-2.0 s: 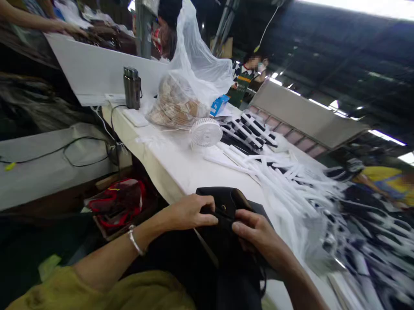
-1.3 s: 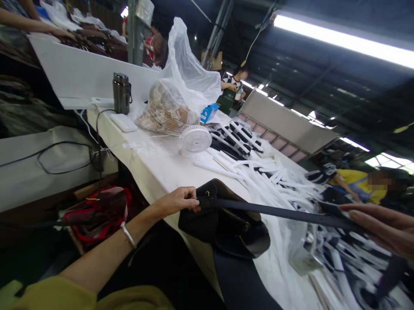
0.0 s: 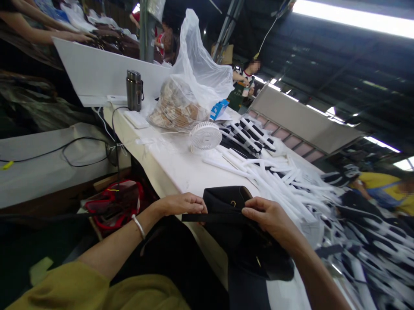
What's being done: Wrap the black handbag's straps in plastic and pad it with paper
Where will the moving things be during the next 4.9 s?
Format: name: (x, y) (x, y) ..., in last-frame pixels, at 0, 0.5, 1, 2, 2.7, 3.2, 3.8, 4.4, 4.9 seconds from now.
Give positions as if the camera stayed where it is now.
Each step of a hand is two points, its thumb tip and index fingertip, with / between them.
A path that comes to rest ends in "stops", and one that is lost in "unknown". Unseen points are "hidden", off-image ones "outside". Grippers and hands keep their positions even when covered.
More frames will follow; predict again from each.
black handbag with strap: (245, 232) (250, 236) (248, 236) (250, 233) (237, 216) (238, 219) (241, 222) (241, 223) (249, 232)
left hand: (208, 210)/(206, 215) (224, 227)/(226, 228) (228, 233)/(234, 233) (235, 214)/(238, 213) (232, 211)/(236, 209) (228, 211)/(229, 204) (234, 210)/(232, 207) (233, 207)/(233, 204) (229, 236)/(234, 204)
right hand: (244, 210)/(244, 212) (250, 223)/(249, 228) (254, 236)/(255, 238) (247, 222)/(248, 223) (243, 211)/(245, 214) (245, 213)/(243, 215) (242, 213)/(237, 213) (241, 212)/(238, 214) (246, 209)/(238, 199)

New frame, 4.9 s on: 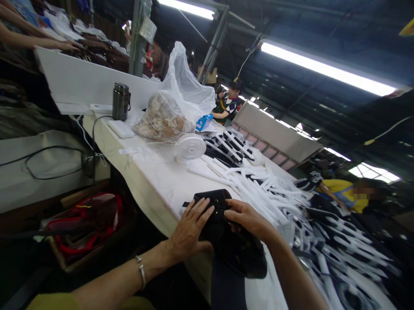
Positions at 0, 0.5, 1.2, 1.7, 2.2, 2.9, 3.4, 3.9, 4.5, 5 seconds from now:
black handbag with strap: (228, 234) (228, 235) (247, 213) (222, 202) (218, 207) (240, 219) (245, 216) (237, 198) (242, 200) (244, 203)
left hand: (210, 242)/(214, 209) (199, 232)/(201, 204) (190, 200)/(197, 203) (235, 248)/(235, 236) (208, 245)/(209, 235) (198, 264)/(198, 265) (192, 273)/(191, 276) (192, 247)/(186, 252) (211, 230)/(206, 237) (207, 231)/(202, 238)
right hand: (224, 212)/(218, 205) (235, 206)/(222, 192) (275, 179)/(273, 182) (261, 207)/(259, 207) (253, 220)/(251, 219) (275, 227)/(270, 228) unknown

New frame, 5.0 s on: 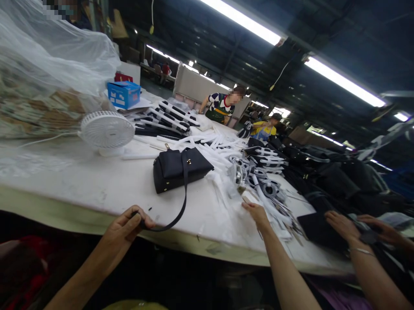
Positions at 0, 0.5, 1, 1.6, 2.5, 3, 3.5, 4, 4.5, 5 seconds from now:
black handbag with strap: (181, 169) (181, 170) (179, 170) (171, 171) (174, 170) (178, 170) (170, 171) (166, 172) (161, 174) (162, 173)
clear plastic strap sleeve: hidden (269, 201) (250, 205) (166, 245) (139, 247) (123, 259) (123, 285) (126, 255) (95, 276) (101, 274)
left hand: (143, 214)/(145, 222) (145, 213)/(148, 220) (164, 222)/(170, 223) (168, 208)/(164, 219) (136, 198)/(135, 206) (141, 207)/(133, 217) (158, 219)/(154, 225) (150, 223)/(142, 231) (124, 221)/(127, 235) (128, 222)/(142, 238)
right hand: (243, 203)/(243, 206) (264, 194)/(268, 190) (242, 193)/(244, 195) (175, 211)/(175, 207) (164, 237)/(152, 243) (182, 221)/(177, 212) (153, 218)/(154, 214) (161, 207)/(158, 207) (164, 210)/(166, 208) (162, 216)/(166, 224)

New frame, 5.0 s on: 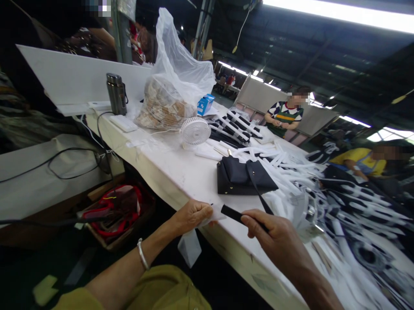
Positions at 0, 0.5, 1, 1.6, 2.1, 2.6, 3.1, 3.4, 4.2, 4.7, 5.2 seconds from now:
black handbag with strap: (245, 177) (244, 177) (243, 176) (243, 177) (244, 177) (241, 175) (241, 174) (245, 175) (244, 187) (242, 191) (242, 192)
clear plastic strap sleeve: (191, 237) (189, 236) (197, 229) (184, 234) (201, 223) (202, 230) (203, 225) (198, 229) (211, 205) (193, 215) (211, 203)
left hand: (213, 207)/(214, 226) (215, 211)/(212, 227) (219, 211)/(213, 222) (215, 204)/(215, 214) (224, 214)/(222, 221) (221, 202)/(217, 208) (219, 193)/(214, 200) (223, 192)/(218, 196) (208, 198)/(205, 202) (200, 197)/(196, 209) (210, 195)/(207, 201)
right hand: (244, 217)/(241, 225) (243, 215)/(241, 221) (237, 213)/(240, 224) (233, 210)/(233, 216) (228, 200)/(226, 204) (247, 181)/(241, 192) (225, 184)/(229, 191) (236, 176)/(232, 181) (221, 190)/(214, 195) (219, 190)/(209, 195) (217, 194)/(208, 198)

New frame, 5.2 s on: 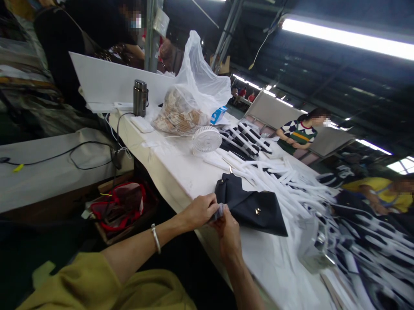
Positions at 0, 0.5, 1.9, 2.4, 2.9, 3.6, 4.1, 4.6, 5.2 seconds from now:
black handbag with strap: (250, 207) (251, 204) (243, 198) (243, 202) (244, 224) (257, 248) (263, 236) (258, 237) (254, 236)
clear plastic strap sleeve: (217, 213) (205, 218) (227, 212) hidden hidden (254, 230) (268, 257) (294, 256) (307, 299)
left hand: (218, 205)/(214, 210) (222, 197)/(219, 201) (192, 236)/(194, 248) unknown
right hand: (224, 204)/(215, 207) (219, 209)/(213, 210) (248, 187)/(245, 187) (265, 174)/(263, 175) (277, 212)/(277, 207) (300, 245)/(291, 229) (299, 275)/(294, 252) (327, 279)/(303, 237) (313, 303)/(300, 259)

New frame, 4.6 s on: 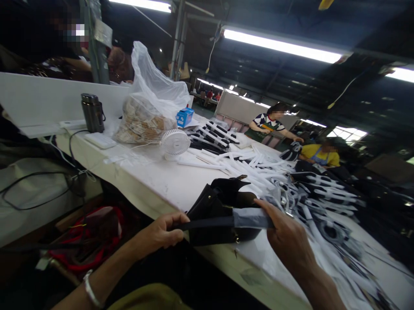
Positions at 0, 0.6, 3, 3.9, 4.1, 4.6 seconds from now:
black handbag with strap: (223, 213) (224, 215) (237, 220) (221, 217) (220, 216) (222, 221)
clear plastic strap sleeve: (252, 219) (268, 249) outside (254, 254) (254, 253) (260, 270)
left hand: (187, 233)/(189, 231) (178, 220)/(175, 225) (245, 202)/(244, 197) (256, 219)/(265, 198) (259, 217)/(267, 203) (254, 221)/(256, 215)
right hand: (275, 226)/(256, 201) (272, 250)/(261, 220) (278, 231)/(267, 235) (253, 203)/(250, 201) (273, 197)/(265, 192) (301, 184)/(273, 180)

